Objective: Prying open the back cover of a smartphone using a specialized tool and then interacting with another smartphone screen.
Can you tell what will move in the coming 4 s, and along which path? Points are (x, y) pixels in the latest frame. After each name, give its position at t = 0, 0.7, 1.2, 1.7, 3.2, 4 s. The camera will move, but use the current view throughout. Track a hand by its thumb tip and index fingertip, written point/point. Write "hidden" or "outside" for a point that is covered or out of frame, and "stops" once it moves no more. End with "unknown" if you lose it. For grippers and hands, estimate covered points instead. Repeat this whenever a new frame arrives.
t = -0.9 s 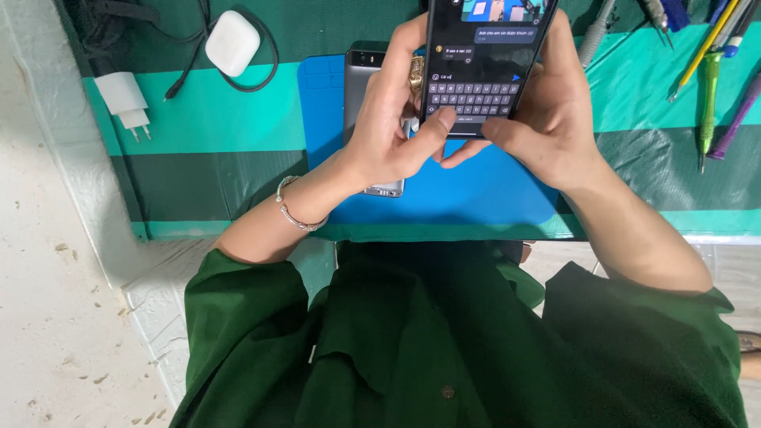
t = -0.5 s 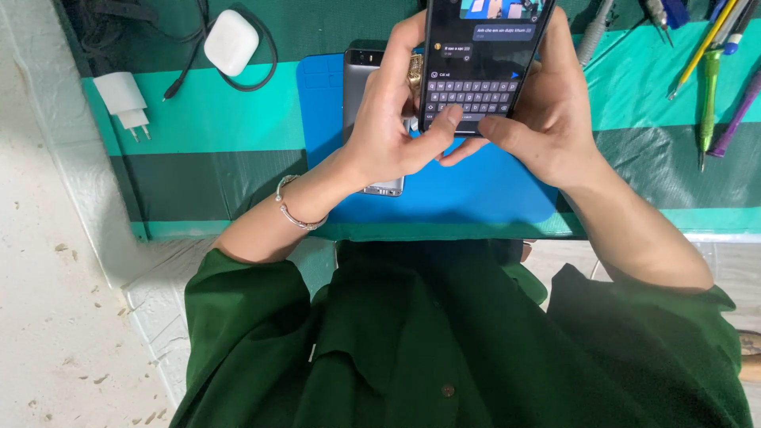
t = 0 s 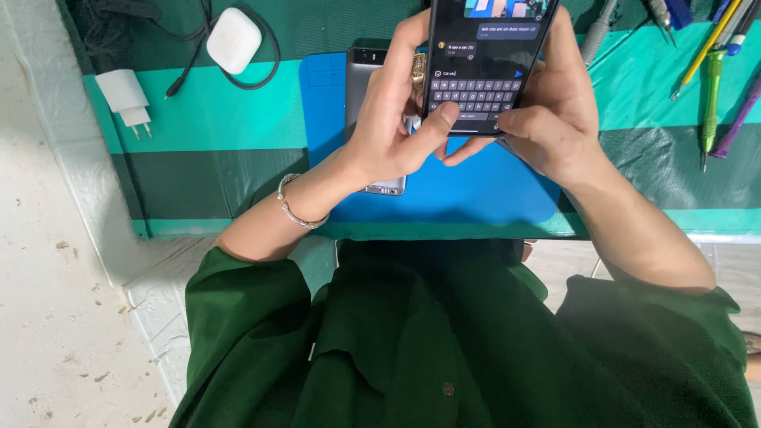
left hand: (456, 107)/(449, 23) (456, 103)/(447, 26) (453, 95)/(447, 29) (465, 101)/(447, 27) (441, 108)/(448, 27) (441, 102)/(447, 28)
right hand: (498, 115)/(505, 11) (471, 115)/(501, 22) (473, 108)/(498, 29) (469, 103)/(499, 27) (510, 89)/(498, 10) (508, 90)/(496, 12)

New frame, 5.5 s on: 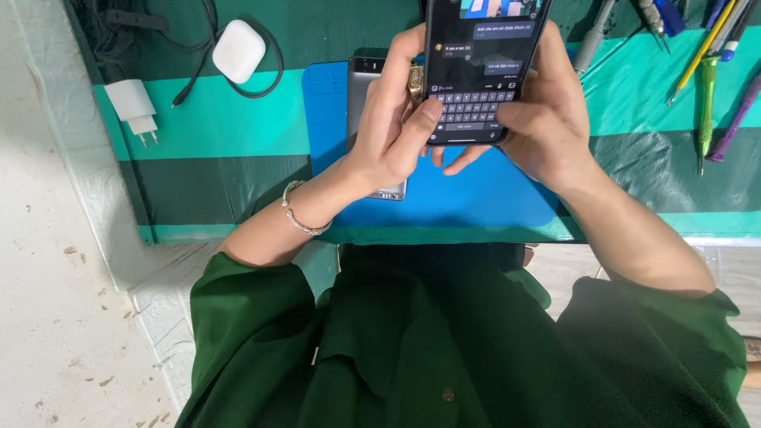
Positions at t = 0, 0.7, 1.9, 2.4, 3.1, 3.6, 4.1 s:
black smartphone with lit screen: (480, 61) (482, 61) (485, 39) (483, 41) (479, 44) (485, 41) (472, 42)
left hand: (436, 106)/(445, 36) (444, 106)/(448, 35) (454, 109)/(450, 28) (456, 110)/(449, 26) (427, 82)/(449, 36) (452, 94)/(453, 34) outside
right hand: (495, 108)/(492, 21) (483, 125)/(496, 26) (476, 119)/(496, 26) (481, 120)/(497, 15) (481, 127)/(491, 27) (484, 122)/(495, 20) (493, 129)/(491, 8)

